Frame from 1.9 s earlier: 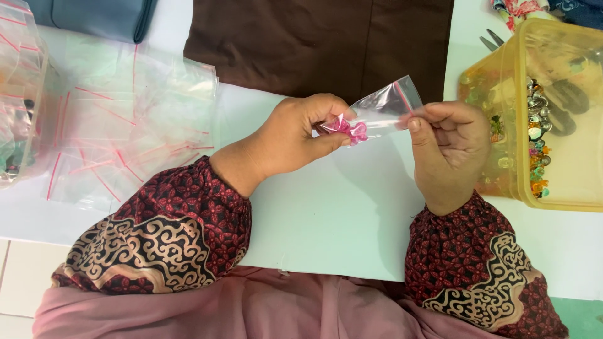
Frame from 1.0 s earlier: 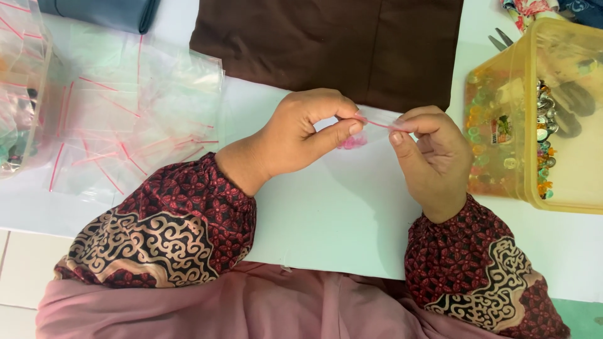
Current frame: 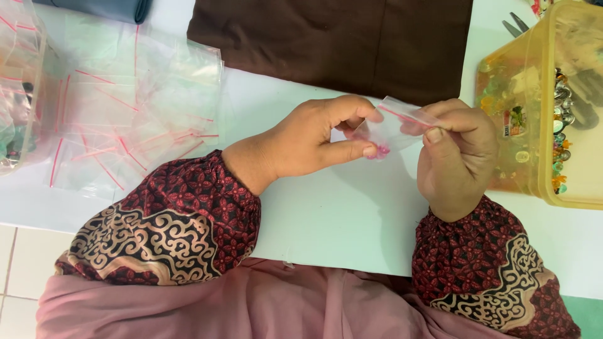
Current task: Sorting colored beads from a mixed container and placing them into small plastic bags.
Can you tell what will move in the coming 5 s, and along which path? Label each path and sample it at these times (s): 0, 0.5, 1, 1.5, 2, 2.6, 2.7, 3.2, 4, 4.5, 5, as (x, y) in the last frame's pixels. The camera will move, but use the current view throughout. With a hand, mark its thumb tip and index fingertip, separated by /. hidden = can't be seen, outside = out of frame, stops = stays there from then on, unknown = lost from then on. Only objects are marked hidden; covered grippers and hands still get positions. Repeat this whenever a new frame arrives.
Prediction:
small zip bag of pink beads: (394, 128) (400, 94) (392, 88) (391, 98) (391, 113) (382, 125) (385, 127) (378, 134) (290, 215) outside outside
left hand: (373, 149)/(377, 126) (370, 137)/(366, 124) (370, 134)/(368, 122) (371, 137)/(370, 126) (376, 125)/(382, 108) (367, 120)/(366, 133) (366, 122)/(365, 134) (362, 130)/(361, 144) (239, 260)/(231, 227) outside outside
right hand: (432, 129)/(434, 128) (379, 144)/(390, 115) (384, 137)/(394, 103) (407, 125)/(410, 98) (414, 122)/(411, 117) (409, 126)/(407, 123) (410, 128)/(413, 127) (404, 133)/(406, 136) (300, 214)/(291, 213) outside outside

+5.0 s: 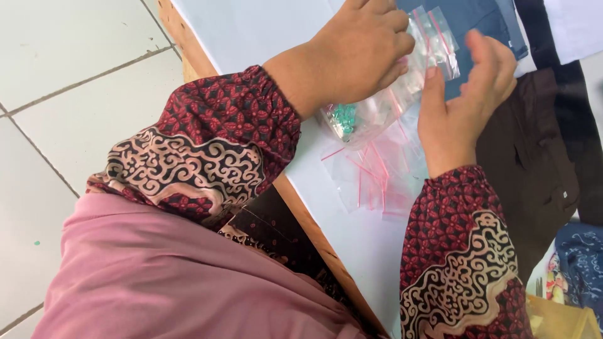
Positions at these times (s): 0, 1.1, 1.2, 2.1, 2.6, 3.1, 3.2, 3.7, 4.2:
small zip bag of pink beads: (411, 55) (401, 78) (401, 78) (401, 78) (401, 78) hidden hidden hidden hidden
left hand: (405, 70)/(391, 55) (398, 279)/(406, 260) (407, 270)/(419, 249) (399, 227)/(409, 203) (396, 224)/(410, 201) (410, 236)/(421, 221) (403, 226)/(413, 221) (382, 206)/(397, 207) (366, 190)/(372, 196)
right hand: (432, 73)/(460, 42) (439, 251)/(450, 247) (440, 252)/(451, 249) (414, 219)/(427, 203) (436, 217)/(441, 220) (451, 249)/(448, 254) (441, 248)/(438, 256) (429, 247)/(427, 252) (405, 243)/(419, 241)

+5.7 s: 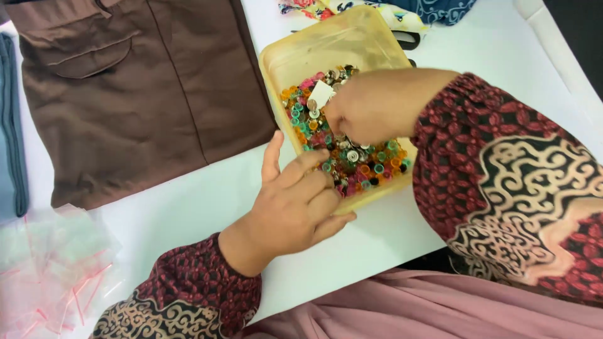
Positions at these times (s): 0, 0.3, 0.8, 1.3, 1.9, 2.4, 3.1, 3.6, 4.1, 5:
orange bead: hidden hidden hidden hidden hidden hidden hidden (339, 88) (321, 109) (324, 114)
left hand: (354, 210)/(325, 200) (337, 204)/(330, 199) (340, 192)/(334, 201) (346, 198)/(342, 199) (345, 195)/(342, 198) (349, 201)/(337, 199) (348, 203)/(349, 184) (341, 94)/(328, 92) (321, 110)/(320, 112) (324, 113)/(328, 118)
right hand: (344, 125)/(338, 139) (343, 131)/(340, 142) (349, 139)/(342, 145) (363, 161)/(361, 170) (360, 144)/(344, 148) (374, 142)/(360, 149) (366, 134)/(359, 139) (338, 92)/(345, 90) (342, 140)/(361, 141) (362, 147)/(352, 153)

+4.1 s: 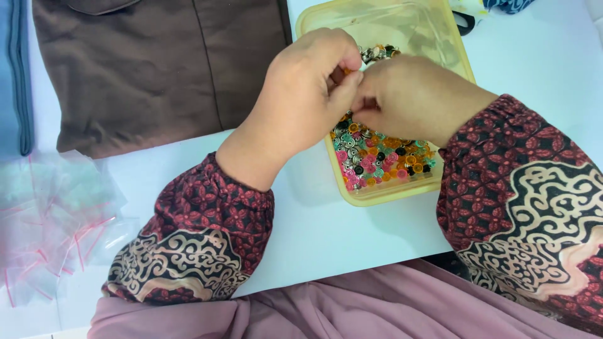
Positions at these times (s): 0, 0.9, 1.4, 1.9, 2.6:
left hand: (347, 74)/(348, 74) (350, 77)/(355, 82) (352, 77)/(358, 76) (357, 67)/(368, 60) (361, 70)/(366, 65)
right hand: (360, 114)/(380, 117) (379, 124)/(368, 130) (380, 124)/(377, 129) (357, 114)/(366, 117) (337, 86)/(337, 86)

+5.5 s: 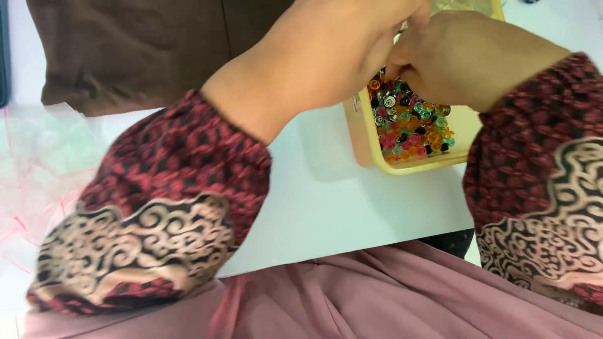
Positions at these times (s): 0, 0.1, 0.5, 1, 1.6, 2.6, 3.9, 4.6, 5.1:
orange bead: hidden hidden hidden (409, 13) (407, 6) (318, 45) (231, 148) hidden hidden
orange bead: hidden hidden hidden hidden hidden (411, 22) (261, 155) (261, 162) (261, 162)
right hand: (410, 72)/(396, 79) (402, 71)/(401, 74) (408, 77)/(404, 84) (410, 22)/(409, 10) (416, 36)/(414, 26) (407, 36)/(407, 15) (256, 162)/(230, 138) (308, 163)/(309, 156) (397, 29)/(396, 43)

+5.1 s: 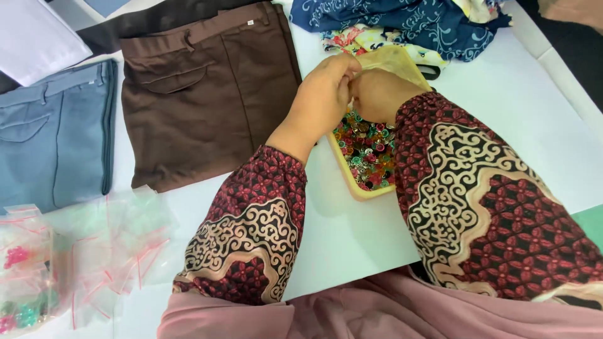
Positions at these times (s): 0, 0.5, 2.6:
left hand: (342, 77)/(357, 68) (350, 82)/(362, 77) (224, 157)/(216, 145)
right hand: (359, 99)/(362, 107) (355, 111)/(360, 113) (296, 126)/(305, 128)

